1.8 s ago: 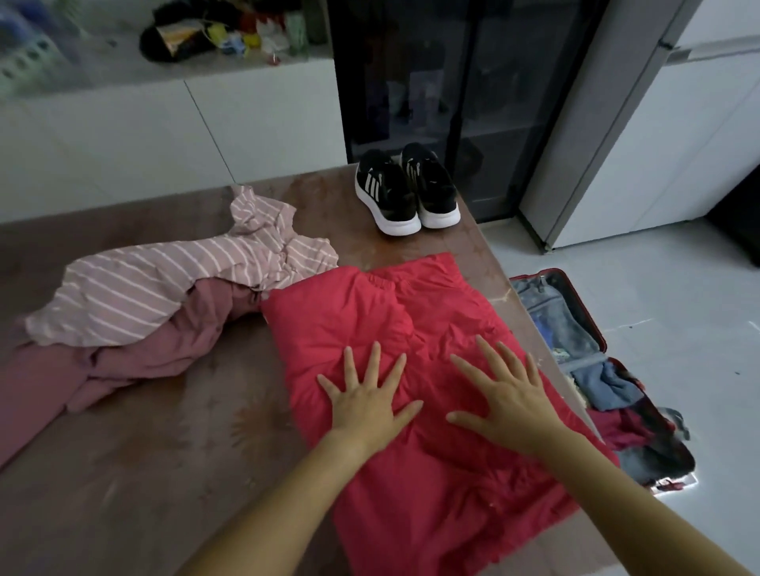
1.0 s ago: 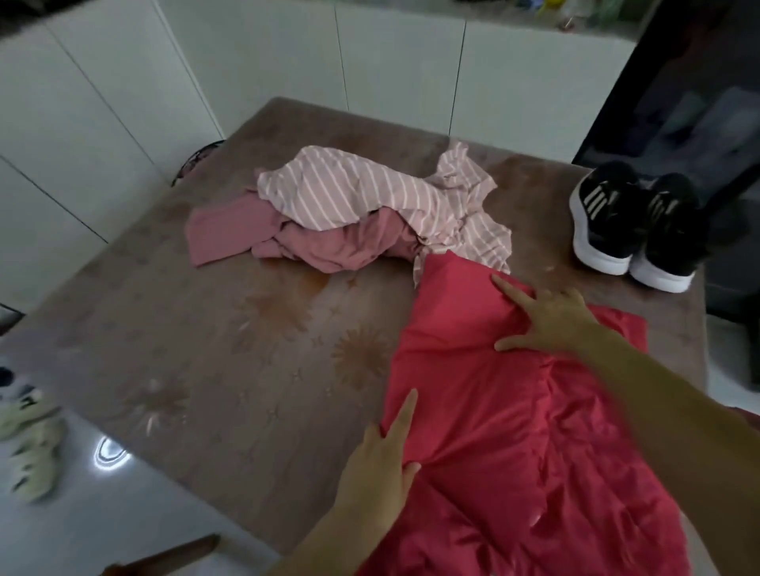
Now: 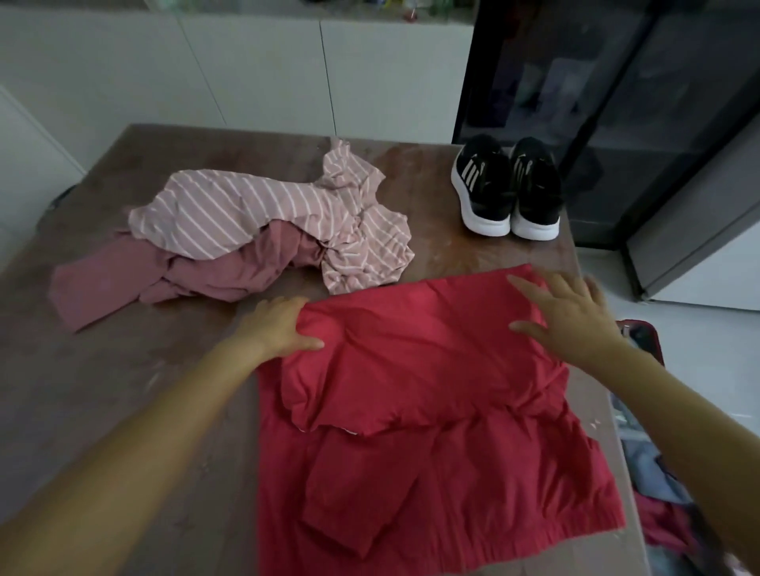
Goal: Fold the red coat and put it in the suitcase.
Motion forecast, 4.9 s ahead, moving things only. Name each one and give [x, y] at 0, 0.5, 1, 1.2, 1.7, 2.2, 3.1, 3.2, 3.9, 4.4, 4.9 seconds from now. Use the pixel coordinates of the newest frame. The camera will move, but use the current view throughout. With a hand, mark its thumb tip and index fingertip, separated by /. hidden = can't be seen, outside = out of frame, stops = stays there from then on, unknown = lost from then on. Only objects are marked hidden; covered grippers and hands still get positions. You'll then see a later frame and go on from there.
red coat: [427, 416] [424, 388] [427, 377] [424, 399] [427, 396] [441, 424] [430, 377] [436, 378] [423, 371] [427, 366] [431, 367]
left hand: [326, 343]/[306, 298] [308, 308]/[292, 298] [393, 454]/[393, 383] [363, 551]/[366, 444] [290, 554]/[313, 487] [255, 531]/[261, 538] [279, 330]/[275, 318] [368, 361]/[359, 334] [407, 384]/[391, 327] [320, 353]/[294, 316] [308, 367]/[253, 327]
right hand: [509, 320]/[513, 270] [486, 290]/[484, 257] [489, 424]/[472, 359] [543, 536]/[502, 445] [599, 528]/[555, 449] [611, 501]/[620, 495] [535, 308]/[554, 306] [503, 323]/[517, 303] [444, 378]/[433, 330] [416, 385]/[415, 332] [394, 384]/[394, 342]

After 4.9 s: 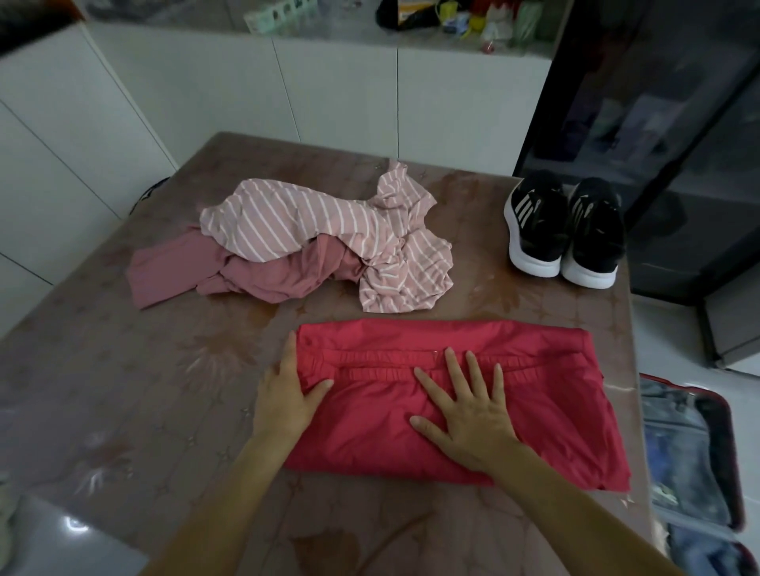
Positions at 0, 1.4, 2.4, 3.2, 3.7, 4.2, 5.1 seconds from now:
red coat: [451, 401] [435, 410] [473, 433] [466, 427] [469, 429] [469, 450] [466, 486]
left hand: [331, 378]/[287, 331] [367, 346]/[331, 270] [499, 440]/[489, 362] [485, 434]/[475, 367] [452, 435]/[406, 367] [449, 461]/[408, 387] [454, 544]/[344, 474]
right hand: [410, 412]/[418, 369] [371, 484]/[370, 429] [498, 389]/[523, 343] [486, 425]/[488, 371] [498, 421]/[546, 379] [499, 449]/[538, 402] [468, 419]/[489, 349]

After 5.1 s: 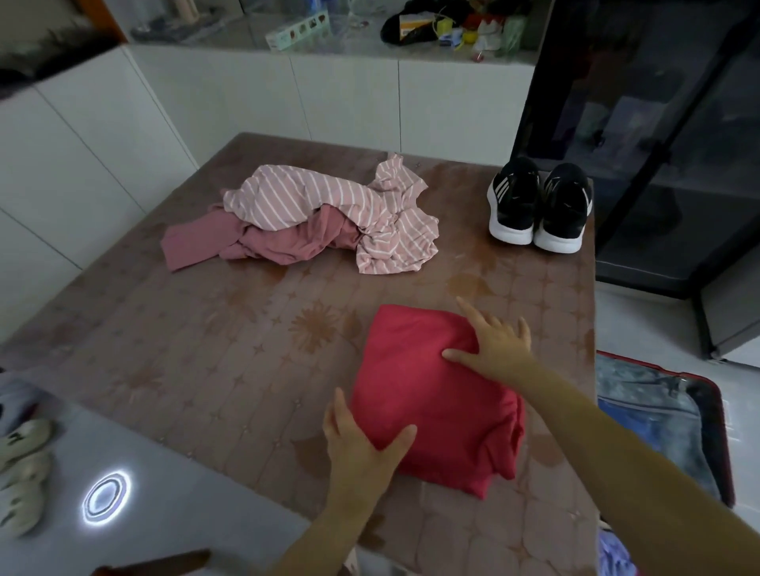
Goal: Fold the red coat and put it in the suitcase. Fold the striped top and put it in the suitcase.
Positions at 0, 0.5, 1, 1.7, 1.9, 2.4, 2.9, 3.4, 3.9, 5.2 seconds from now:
red coat: [437, 398] [429, 449] [457, 533] outside outside outside [643, 553] [582, 530] [576, 528] [590, 529]
left hand: [422, 432]/[336, 388] [389, 410]/[336, 373] [419, 515]/[420, 440] outside outside outside [599, 538]/[612, 509] [544, 524]/[562, 494] [570, 518]/[558, 492] [693, 526]/[663, 471]
right hand: [441, 347]/[462, 294] [463, 440]/[510, 431] [519, 510]/[537, 449] outside outside outside [665, 553]/[675, 531] [603, 544]/[604, 522] [571, 546]/[574, 512] outside/[744, 529]

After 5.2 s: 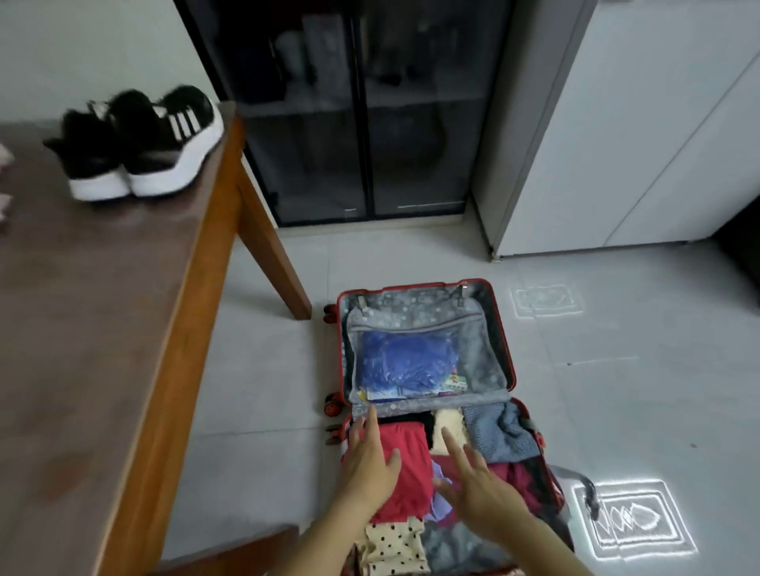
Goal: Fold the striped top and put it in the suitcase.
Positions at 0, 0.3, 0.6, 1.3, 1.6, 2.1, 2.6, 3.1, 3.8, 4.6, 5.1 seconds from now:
pink and white striped top: [5, 178] [5, 178] [5, 178] [5, 178] [5, 178] outside outside outside outside outside outside
left hand: [396, 444]/[367, 398] [320, 402]/[291, 353] [37, 415]/[24, 355] outside outside outside outside outside outside outside unknown
right hand: [426, 471]/[436, 424] [325, 447]/[355, 353] outside/[90, 355] outside outside outside outside outside outside outside outside

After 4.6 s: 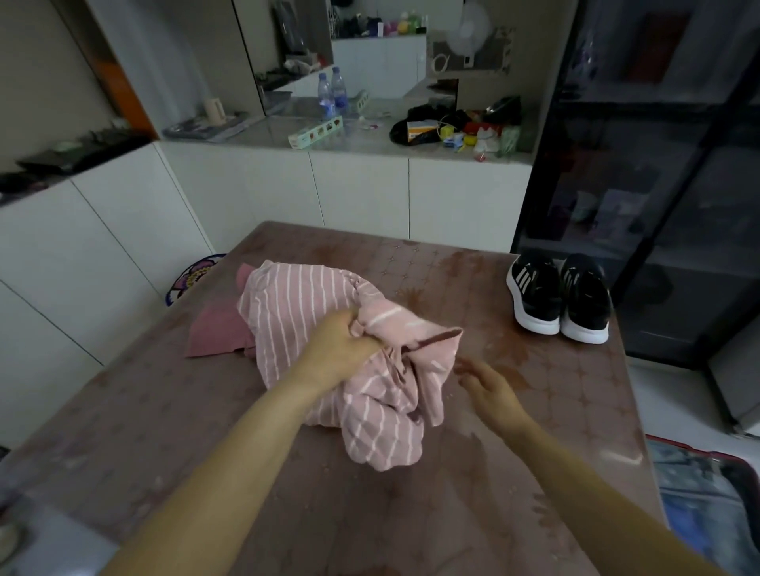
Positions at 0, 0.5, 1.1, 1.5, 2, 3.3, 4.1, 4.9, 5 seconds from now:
pink and white striped top: [350, 356] [334, 330] [482, 306] [386, 318] [332, 377] [475, 431] [467, 434] [467, 496] [471, 498]
left hand: [381, 337]/[385, 328] [318, 249]/[316, 252] [426, 139]/[430, 138] [340, 138]/[345, 135] [243, 249]/[244, 249] [336, 364]/[340, 330] [414, 441]/[420, 422] [334, 457]/[323, 464] [318, 437]/[310, 431]
right hand: [461, 380]/[449, 359] [366, 345]/[376, 312] [528, 290]/[526, 282] [423, 442]/[436, 403] [463, 471]/[470, 418] [653, 435]/[627, 394] [601, 467]/[585, 439] [522, 441]/[534, 451] [476, 429]/[481, 427]

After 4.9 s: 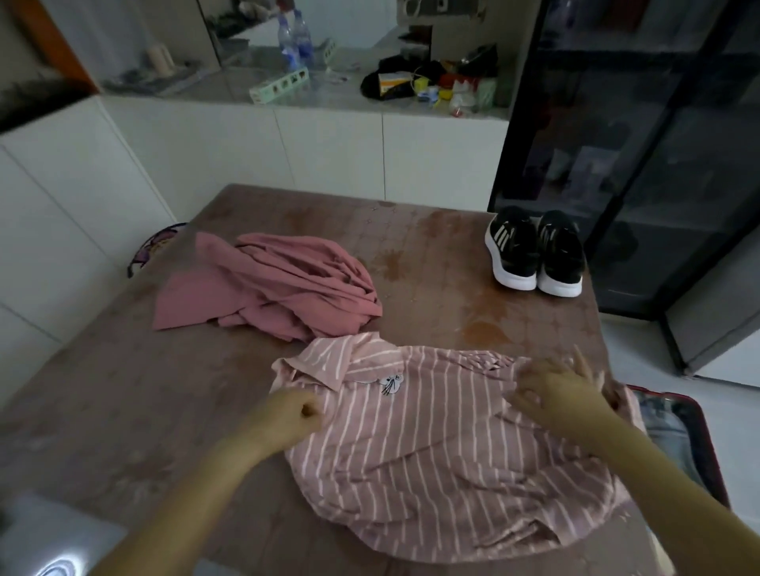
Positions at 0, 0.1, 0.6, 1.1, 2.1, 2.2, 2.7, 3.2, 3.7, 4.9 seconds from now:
pink and white striped top: [451, 445] [455, 447] [411, 425] [402, 401] [384, 411] [382, 408] [346, 388] [363, 409] [397, 415] [398, 431]
plain dusty pink garment: [273, 286] [273, 286] [267, 279] [287, 269] [288, 261] stops
left hand: [319, 419]/[308, 426] [301, 400]/[293, 395] [308, 409]/[278, 370] [307, 404]/[295, 411] [279, 408]/[272, 388] [277, 414]/[269, 393] [195, 407]/[177, 410] [279, 448]/[271, 426] [370, 525]/[368, 501] [530, 379]/[521, 373]
right hand: [503, 390]/[514, 399] [459, 382]/[463, 381] [336, 331]/[319, 300] [363, 272]/[361, 262] [321, 346]/[310, 336] [314, 331]/[319, 325] [297, 253]/[295, 242] [336, 392]/[329, 360] [492, 539]/[488, 507] [610, 394]/[647, 382]

